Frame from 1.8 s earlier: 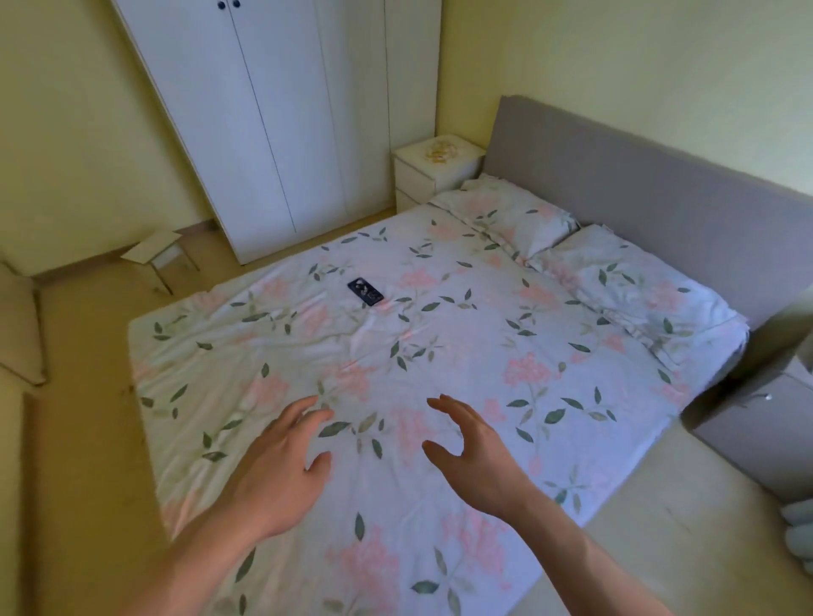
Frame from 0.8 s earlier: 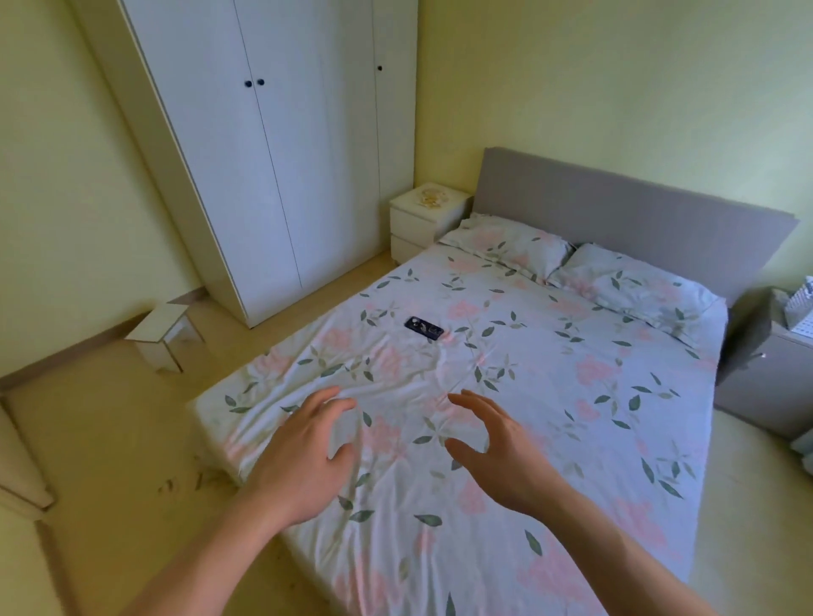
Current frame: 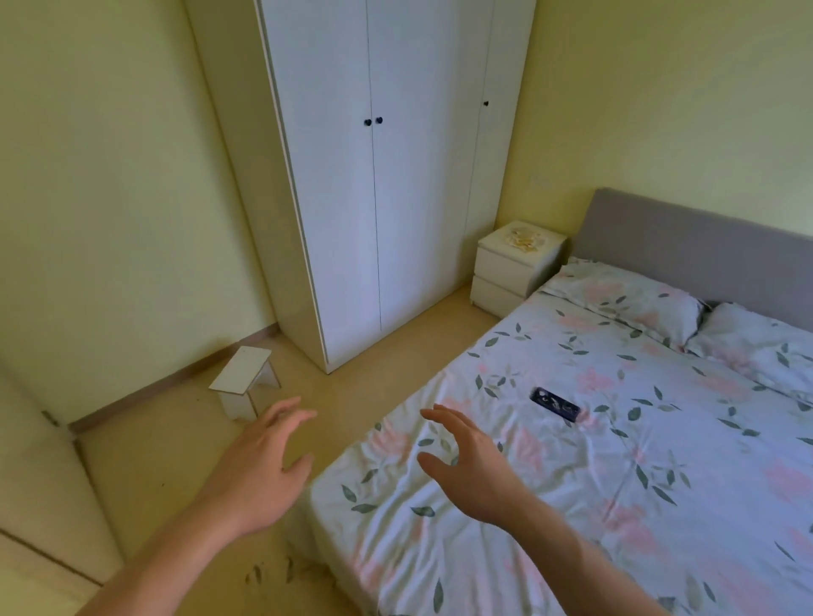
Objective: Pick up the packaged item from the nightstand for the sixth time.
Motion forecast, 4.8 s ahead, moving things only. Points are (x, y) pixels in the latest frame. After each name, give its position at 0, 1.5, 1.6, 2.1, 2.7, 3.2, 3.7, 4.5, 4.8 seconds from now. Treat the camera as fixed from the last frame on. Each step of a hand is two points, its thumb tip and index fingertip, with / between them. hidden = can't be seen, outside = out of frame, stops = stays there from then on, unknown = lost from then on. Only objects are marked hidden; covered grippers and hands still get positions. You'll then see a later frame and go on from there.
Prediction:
left hand: (314, 453)/(319, 408) (288, 205)/(301, 199) (311, 198)/(324, 192) (387, 178)/(397, 175) (437, 174)/(444, 171) (477, 179)/(484, 178) (508, 198)/(510, 199) (524, 234)/(519, 231) (524, 234)/(521, 231)
right hand: (424, 451)/(425, 409) (318, 213)/(333, 203) (338, 209)/(353, 201) (414, 188)/(426, 181) (462, 176)/(471, 173) (503, 181)/(511, 181) (535, 198)/(541, 200) (534, 235)/(542, 237) (533, 237)/(540, 239)

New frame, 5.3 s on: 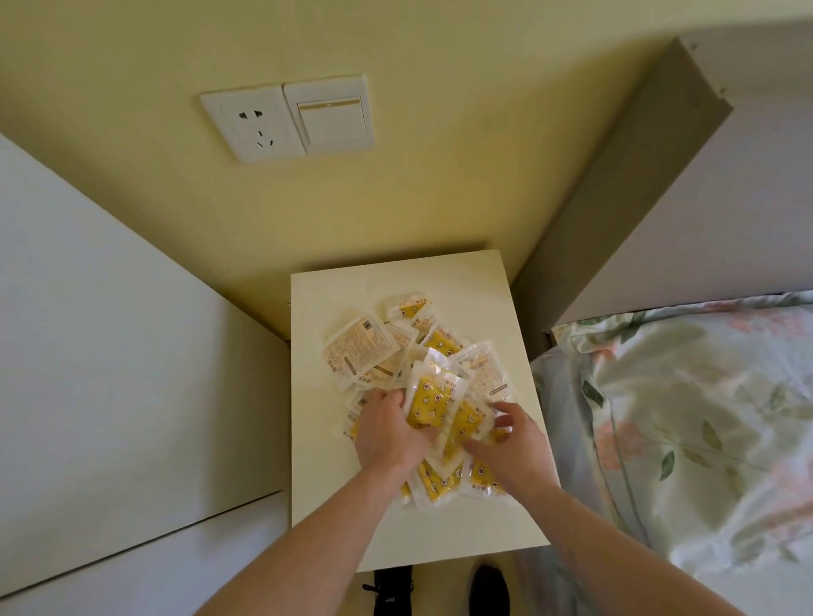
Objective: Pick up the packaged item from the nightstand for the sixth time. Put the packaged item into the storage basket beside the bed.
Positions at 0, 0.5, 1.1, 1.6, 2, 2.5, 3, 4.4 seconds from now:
bunch of yellow packets: (431, 399) (421, 404) (408, 392) (368, 355) (368, 357) (362, 417) (380, 440) outside
bunch of yellow packets: (464, 429) (473, 426) (490, 390) (503, 398) (513, 402) (543, 464) (527, 470) hidden
left hand: (443, 425)/(415, 408) (393, 408)/(380, 406) (404, 402)/(394, 406) (367, 358)/(349, 347) (366, 362)/(342, 332) (364, 422)/(375, 417) (381, 445)/(381, 436) unknown
right hand: (460, 438)/(487, 402) (492, 415)/(489, 417) (490, 376)/(516, 361) (491, 396)/(505, 395) (500, 400)/(516, 390) (528, 453)/(533, 454) (515, 462)/(530, 456) unknown

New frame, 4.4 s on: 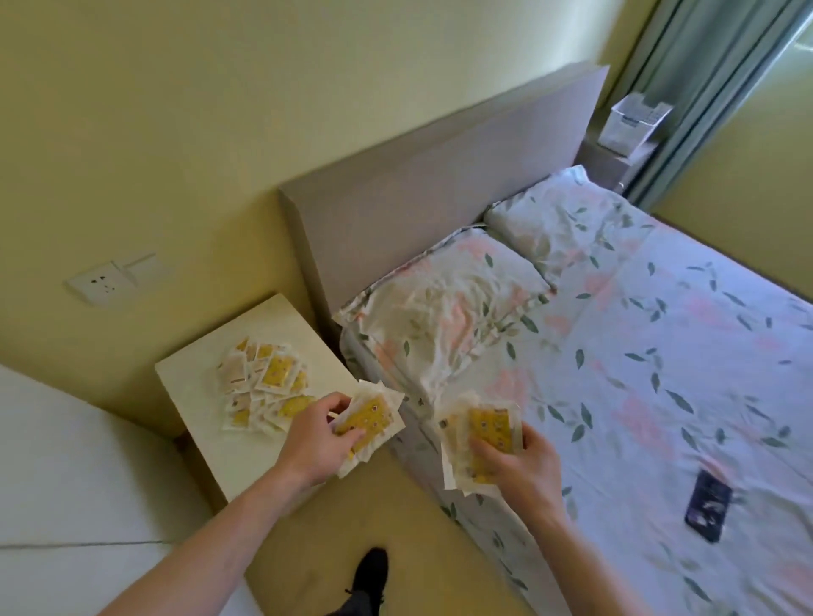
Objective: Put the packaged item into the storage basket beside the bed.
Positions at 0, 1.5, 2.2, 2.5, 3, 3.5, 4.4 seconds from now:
bunch of yellow packets: (367, 423) hidden hidden hidden hidden outside outside
bunch of yellow packets: (484, 443) hidden hidden hidden hidden outside outside

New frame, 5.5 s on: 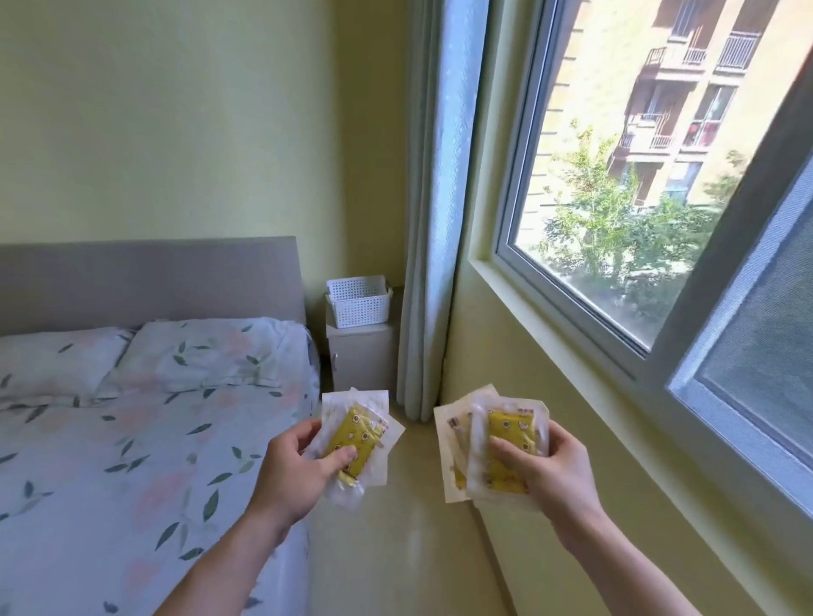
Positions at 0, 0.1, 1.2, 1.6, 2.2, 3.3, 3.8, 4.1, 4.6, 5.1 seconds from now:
bunch of yellow packets: (356, 439) (351, 409) (332, 278) (338, 283) (346, 305) (337, 300) (344, 311) (344, 300) stops
bunch of yellow packets: (502, 448) (485, 398) (392, 260) (387, 265) (387, 282) (383, 291) (387, 294) (380, 296) (365, 299) (372, 297)
left hand: (354, 455)/(349, 440) (353, 408)/(349, 398) (333, 256)/(330, 256) (340, 260)/(336, 263) (342, 281)/(338, 283) (333, 272)/(331, 277) (340, 287)/(335, 292) (334, 278)/(339, 279) (328, 281)/(332, 278) (329, 282)/(332, 284)
right hand: (491, 450)/(503, 433) (476, 386)/(485, 377) (383, 242)/(388, 241) (379, 246)/(384, 247) (375, 263)/(380, 263) (374, 274)/(377, 276) (377, 276)/(380, 275) (373, 278)/(374, 278) (355, 280)/(363, 282) (361, 276)/(364, 276)

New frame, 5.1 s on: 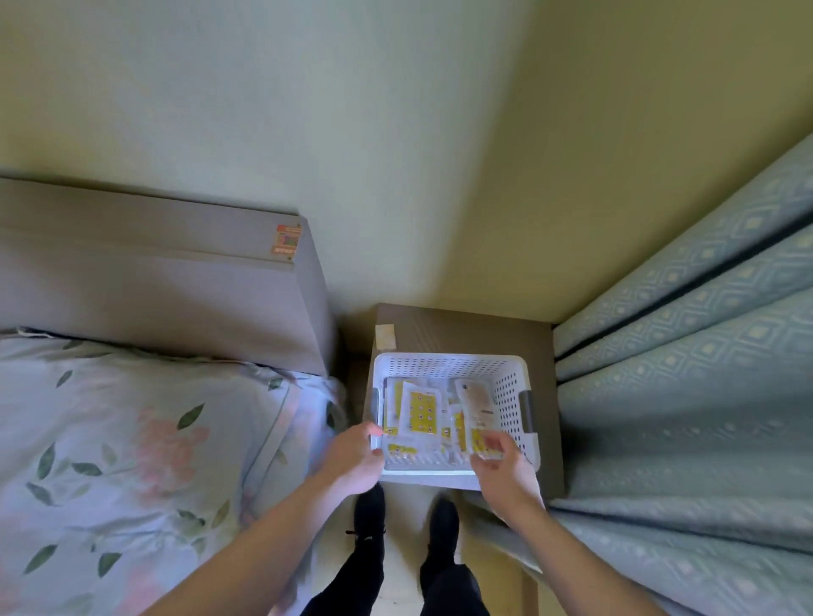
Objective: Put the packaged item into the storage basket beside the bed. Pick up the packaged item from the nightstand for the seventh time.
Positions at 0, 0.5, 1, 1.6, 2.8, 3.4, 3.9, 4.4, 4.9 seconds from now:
left hand: (373, 445)/(383, 429) outside/(349, 592) outside unknown
right hand: (473, 454)/(480, 435) (487, 603)/(477, 547) outside unknown

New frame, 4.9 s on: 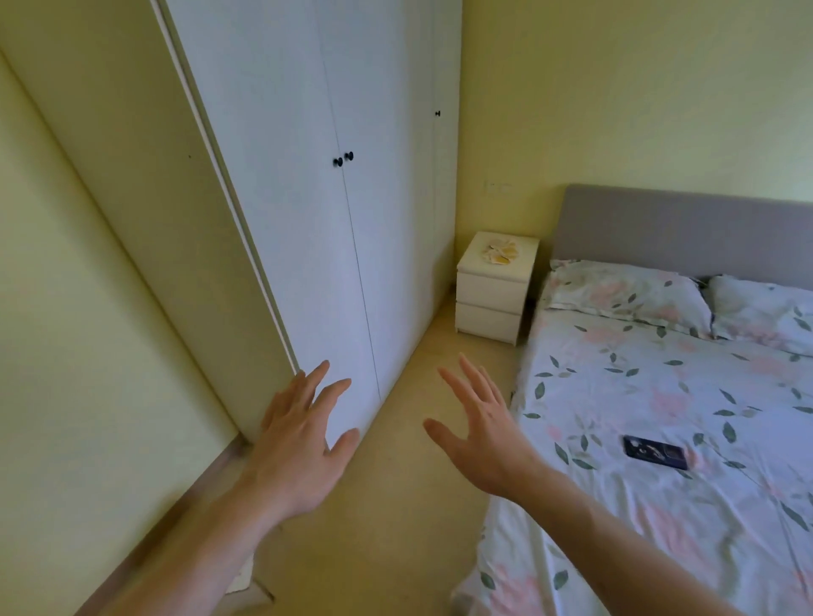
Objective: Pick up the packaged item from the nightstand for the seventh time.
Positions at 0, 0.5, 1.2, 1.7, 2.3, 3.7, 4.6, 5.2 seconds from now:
yellow packet with clear edges: hidden hidden (508, 249) (508, 249) (508, 249) (510, 247) (524, 245) (508, 259)
left hand: (357, 425)/(351, 377) (346, 318)/(355, 292) (431, 215)/(433, 207) (463, 204)/(464, 200) (487, 201)/(487, 200) (497, 251)/(490, 252) (483, 242)/(484, 242) (489, 249)/(489, 251)
right hand: (429, 419)/(445, 361) (387, 325)/(414, 294) (464, 219)/(479, 205) (493, 202)/(506, 195) (516, 199)/(524, 195) (511, 246)/(513, 246) (529, 244)/(528, 245) (510, 252)/(517, 251)

